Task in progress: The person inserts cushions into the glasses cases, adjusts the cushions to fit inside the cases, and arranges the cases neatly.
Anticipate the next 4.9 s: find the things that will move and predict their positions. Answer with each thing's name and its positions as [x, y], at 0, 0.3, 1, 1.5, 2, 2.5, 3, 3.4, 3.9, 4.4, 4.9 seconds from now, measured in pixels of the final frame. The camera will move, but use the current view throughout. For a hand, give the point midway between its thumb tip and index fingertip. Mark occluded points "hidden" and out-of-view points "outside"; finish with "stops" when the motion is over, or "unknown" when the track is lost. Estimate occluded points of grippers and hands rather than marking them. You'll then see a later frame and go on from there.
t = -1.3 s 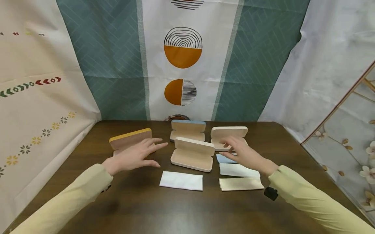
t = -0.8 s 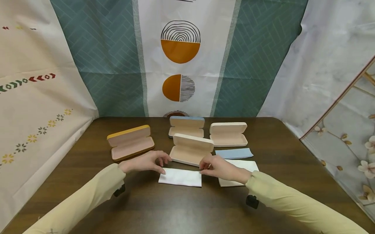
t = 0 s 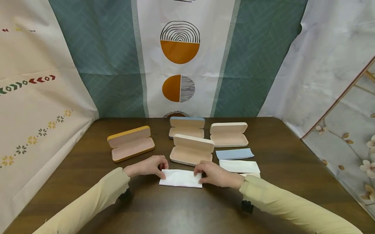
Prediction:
white folded cloth: [181, 178] [181, 177] [167, 154] [151, 148] [135, 145] [132, 147] stops
left hand: [164, 174] [165, 172] [149, 150] [133, 149] [117, 148] [114, 150] [114, 151] [114, 152] [108, 146] [108, 138] [110, 137]
right hand: [195, 180] [195, 177] [184, 152] [166, 146] [149, 140] [146, 140] [145, 140] [145, 141] [148, 133] [143, 128] [143, 129]

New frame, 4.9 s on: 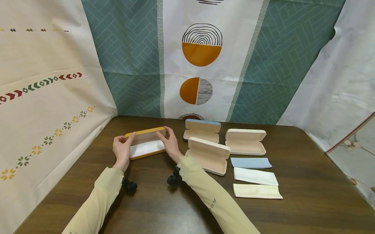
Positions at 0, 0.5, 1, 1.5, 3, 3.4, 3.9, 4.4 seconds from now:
left hand: [127, 135] [129, 135] [129, 136] [129, 138] [129, 140] stops
right hand: [160, 130] [161, 131] [161, 133] [162, 135] [161, 142] stops

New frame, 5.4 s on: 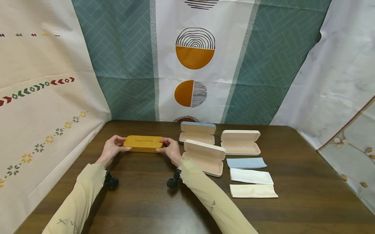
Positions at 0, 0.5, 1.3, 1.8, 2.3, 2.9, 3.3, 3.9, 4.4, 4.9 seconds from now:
cream folded cloth: [254, 191] [254, 191] [254, 191] [254, 191] [254, 191] [254, 191] [254, 191] [265, 192] [261, 184] [237, 170]
left hand: [126, 144] [121, 138] [152, 119] [189, 124] [223, 146] [237, 181] [236, 186] [237, 188] [233, 179] [213, 164]
right hand: [156, 146] [157, 139] [171, 118] [207, 116] [241, 137] [258, 173] [266, 184] [267, 187] [267, 180] [248, 169]

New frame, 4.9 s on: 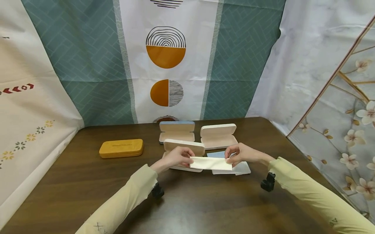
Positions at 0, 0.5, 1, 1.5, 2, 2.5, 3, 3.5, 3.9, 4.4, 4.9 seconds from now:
cream folded cloth: [211, 163] [189, 160] [183, 159] stops
white glasses case with lettering: [184, 149] [184, 149] [184, 149] [184, 149] [184, 149] [184, 149] [180, 156] [179, 155] [178, 154] [179, 156] [179, 157]
left hand: [192, 161] [171, 155] [164, 154] [165, 156] [164, 157] [160, 154] [163, 144] [164, 142] [164, 141] [164, 143] [163, 145]
right hand: [225, 161] [204, 158] [199, 159] [198, 161] [198, 161] [200, 156] [201, 146] [197, 143] stops

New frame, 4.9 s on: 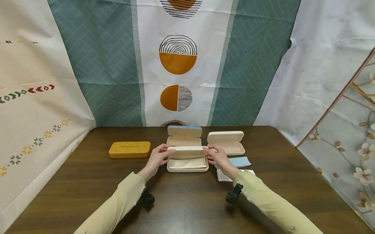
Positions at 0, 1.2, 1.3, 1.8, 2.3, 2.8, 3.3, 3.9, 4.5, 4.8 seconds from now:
left hand: [171, 148] [172, 153] [172, 153] [172, 154] [172, 154] [172, 154] [172, 155] [172, 155] [172, 157] [172, 159]
right hand: [203, 149] [204, 154] [204, 154] [204, 154] [204, 155] [204, 155] [204, 156] [204, 157] [204, 158] [204, 160]

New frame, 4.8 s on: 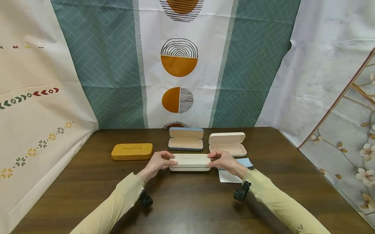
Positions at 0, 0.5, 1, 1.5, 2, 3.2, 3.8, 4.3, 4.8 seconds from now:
white glasses case with lettering: [190, 162] [189, 165] [171, 169] [142, 173] [125, 173] stops
left hand: [174, 160] [173, 163] [154, 167] [124, 172] [105, 173] [109, 159] [168, 148] [207, 158] [221, 168]
right hand: [205, 161] [204, 163] [187, 166] [160, 171] [142, 171] [155, 160] [200, 146] [231, 153] [246, 165]

